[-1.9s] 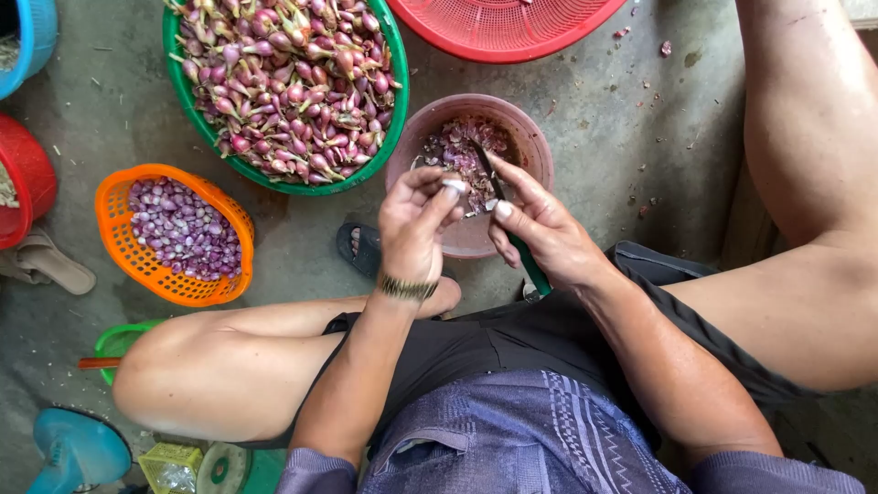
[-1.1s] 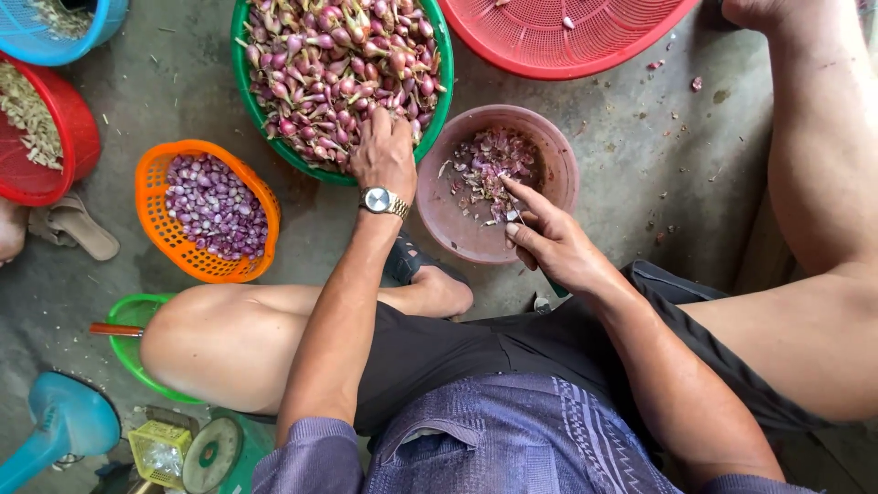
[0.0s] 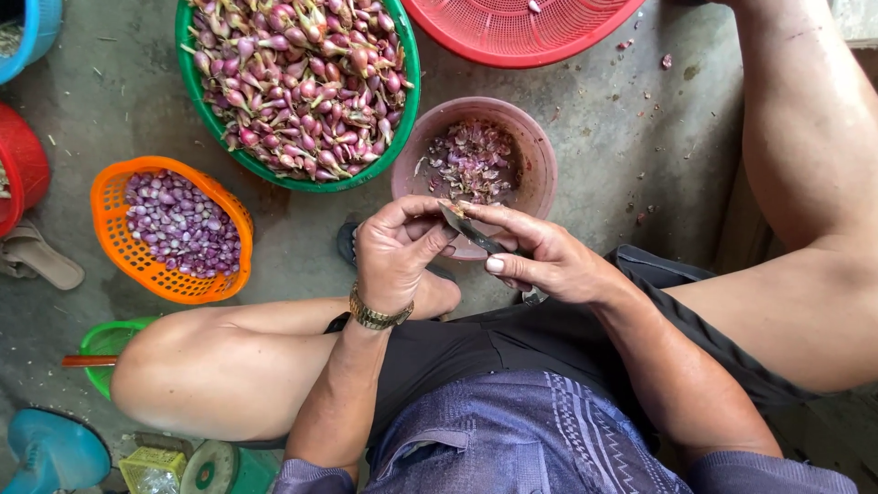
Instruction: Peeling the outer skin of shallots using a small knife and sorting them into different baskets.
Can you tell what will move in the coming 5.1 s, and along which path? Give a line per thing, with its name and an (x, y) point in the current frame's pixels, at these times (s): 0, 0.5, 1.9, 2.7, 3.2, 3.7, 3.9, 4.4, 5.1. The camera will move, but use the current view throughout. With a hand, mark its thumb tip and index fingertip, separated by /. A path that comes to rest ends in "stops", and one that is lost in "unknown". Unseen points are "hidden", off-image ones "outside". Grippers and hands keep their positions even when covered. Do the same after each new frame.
small green-handled knife: (494, 248) (495, 244) (500, 249) (499, 249) (505, 241) (500, 244) (503, 238) (511, 203) (518, 199)
small shallot: (451, 213) (465, 224) (465, 220) (467, 218) (465, 216) (461, 218) (460, 215) (454, 198) (457, 178)
left hand: (455, 229)/(442, 208) (468, 233)/(456, 223) (465, 221)/(445, 213) (466, 226)/(458, 205) (458, 220)/(449, 204) (462, 228)/(444, 209) (461, 224)/(450, 209) (454, 192)/(453, 181) (451, 179)/(449, 165)
right hand: (492, 264)/(466, 206) (492, 254)/(469, 218) (501, 264)/(475, 215) (504, 268)/(475, 203) (505, 252)/(477, 206) (499, 257)/(473, 210) (503, 248)/(480, 199) (507, 207)/(497, 158) (514, 199)/(505, 152)

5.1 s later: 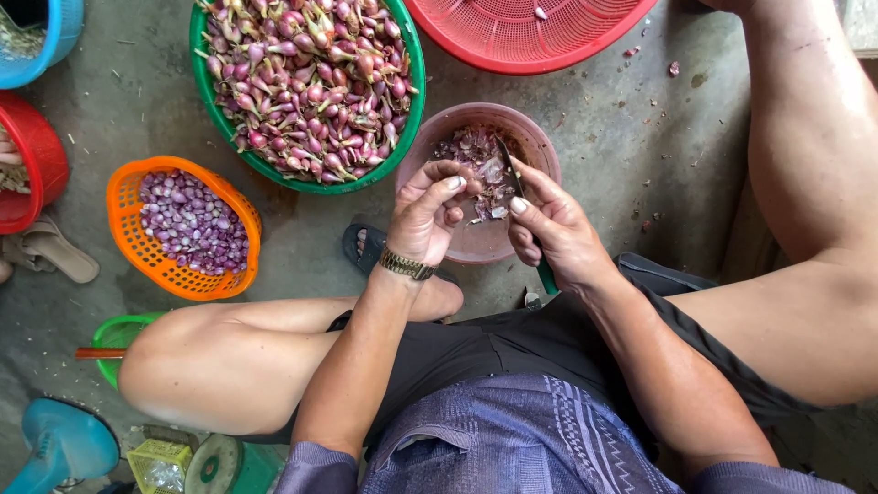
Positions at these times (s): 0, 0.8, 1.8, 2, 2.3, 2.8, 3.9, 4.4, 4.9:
small green-handled knife: (521, 203) (518, 208) (504, 240) (485, 236) (496, 232) (493, 257) (514, 237) (493, 252) (496, 248)
small shallot: (462, 181) (465, 82) hidden hidden hidden hidden hidden hidden hidden
small shallot: hidden hidden (372, 139) (428, 208) (444, 221) (450, 223) (441, 219) (456, 223) (472, 232)
left hand: (456, 182)/(454, 168) (411, 83)/(394, 60) (368, 133)/(369, 121) (432, 217)/(428, 193) (441, 226)/(439, 211) (456, 240)/(442, 221) (463, 227)/(460, 197) (467, 235)/(453, 216) (478, 237)/(472, 234)
right hand: (517, 204)/(509, 157) (517, 194)/(518, 222) (478, 241)/(472, 184) (493, 237)/(465, 199) (504, 236)/(474, 200) (493, 274)/(464, 220) (511, 237)/(492, 197) (498, 267)/(472, 217) (501, 258)/(482, 224)

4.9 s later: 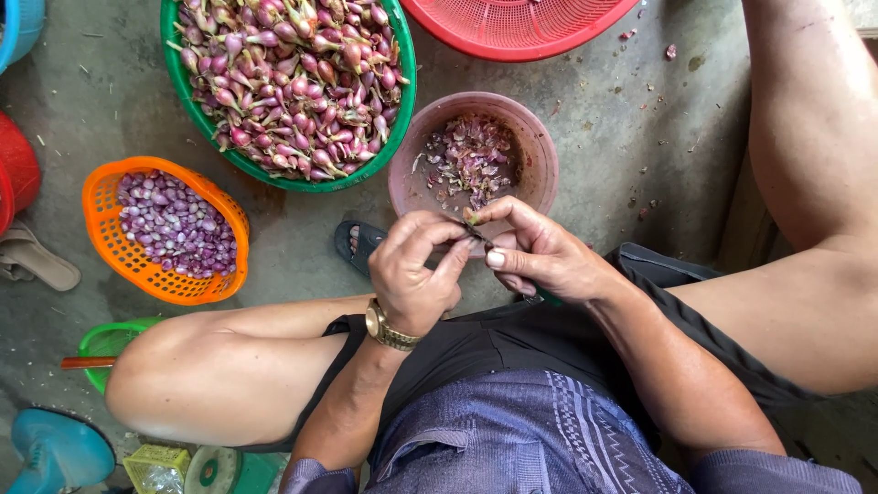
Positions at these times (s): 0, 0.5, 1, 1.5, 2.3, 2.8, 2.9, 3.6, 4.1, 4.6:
small green-handled knife: (490, 246) (493, 255) (497, 240) (497, 242) (508, 224) (509, 224) (511, 220) (526, 207) (504, 241) (504, 216)
small shallot: (464, 231) (452, 219) (457, 221) (453, 221) (439, 212) (424, 217) (418, 223) hidden hidden hidden
left hand: (470, 236)/(464, 232) (450, 229)/(442, 209) (452, 230)/(443, 209) (452, 231)/(439, 205) (430, 223)/(427, 193) (424, 226)/(421, 207) (424, 229)/(421, 210) (336, 122)/(336, 108) (307, 119)/(305, 93) (452, 224)/(451, 215)
right hand: (494, 256)/(473, 221) (495, 271)/(464, 214) (502, 253)/(474, 204) (502, 253)/(473, 208) (504, 231)/(488, 179) (503, 228)/(489, 179) (505, 224)/(492, 171) (499, 210)/(492, 209) (483, 231)/(465, 184) (466, 245)/(481, 159)

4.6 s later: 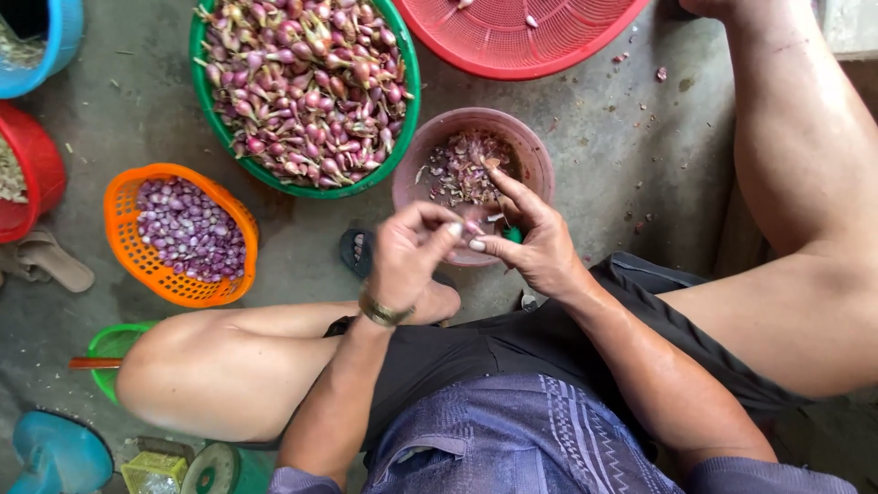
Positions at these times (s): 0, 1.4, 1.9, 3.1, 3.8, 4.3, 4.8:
small green-handled knife: (508, 220) (498, 240) (495, 254) (496, 253) (493, 251) (493, 253) (502, 241)
small shallot: (469, 229) (460, 222) (455, 218) (461, 222) (459, 218) (459, 227) (463, 221)
right hand: (471, 246)/(487, 165) (508, 242)/(476, 209) (498, 272)/(472, 218) (500, 268)/(474, 219) (500, 263)/(472, 211) (498, 268)/(469, 220) (506, 253)/(481, 204)

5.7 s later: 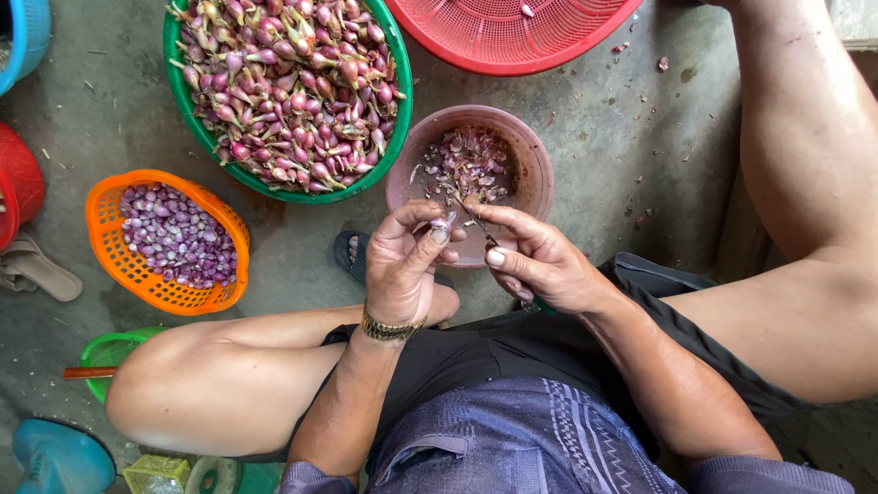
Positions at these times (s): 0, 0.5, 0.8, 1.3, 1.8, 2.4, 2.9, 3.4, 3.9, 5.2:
small green-handled knife: (492, 243) (486, 261) (489, 244) (505, 221) (506, 247) (479, 248) (482, 255) stops
small shallot: (440, 225) (445, 222) (442, 219) (436, 216) outside hidden hidden hidden hidden hidden
small shallot: hidden hidden hidden hidden hidden (442, 223) (442, 227) (451, 230) (447, 231) (458, 237)
left hand: (440, 230)/(435, 212) (447, 233)/(431, 214) (437, 229)/(429, 208) (427, 217)/(426, 198) (448, 94)/(452, 68) (448, 231)/(436, 212) (439, 232)/(429, 225) (456, 239)/(441, 222) (455, 241)/(440, 237) (463, 241)/(451, 239)
right hand: (493, 255)/(472, 207) (489, 275)/(461, 208) (492, 257)/(468, 207) (501, 227)/(488, 171) (490, 225)/(487, 177) (485, 252)/(454, 216) (487, 263)/(454, 216) (490, 268)/(460, 220) (487, 278)/(459, 222) (490, 269)/(464, 228)

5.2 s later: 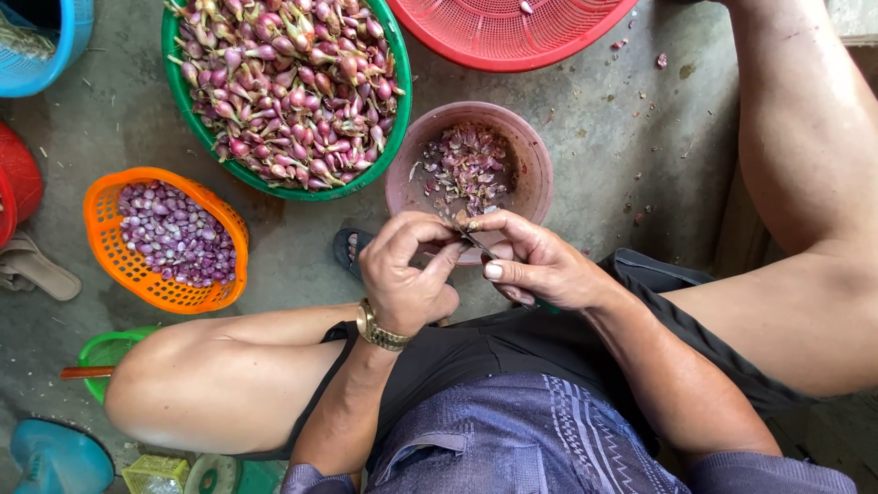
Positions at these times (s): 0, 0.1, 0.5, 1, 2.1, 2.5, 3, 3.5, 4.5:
small green-handled knife: (488, 254) (488, 250) (489, 263) (490, 251) (493, 244) (501, 233) (489, 259) (489, 260) (491, 250)
small shallot: (460, 235) (472, 245) (445, 227) (449, 228) (447, 226) (442, 223) (451, 223) (448, 232) (453, 226)
left hand: (465, 239)/(452, 237) (478, 245)/(467, 243) (442, 231)/(436, 221) (444, 231)/(439, 224) (441, 232)/(437, 214) (434, 229)/(432, 206) (441, 228)/(436, 212) (451, 239)/(438, 224) (449, 235)/(440, 215)
right hand: (492, 267)/(465, 226) (491, 261)/(465, 224) (492, 281)/(460, 224) (496, 263)/(467, 216) (498, 257)/(471, 207) (501, 244)/(478, 188) (492, 275)/(463, 208) (492, 275)/(459, 226) (497, 264)/(467, 216)

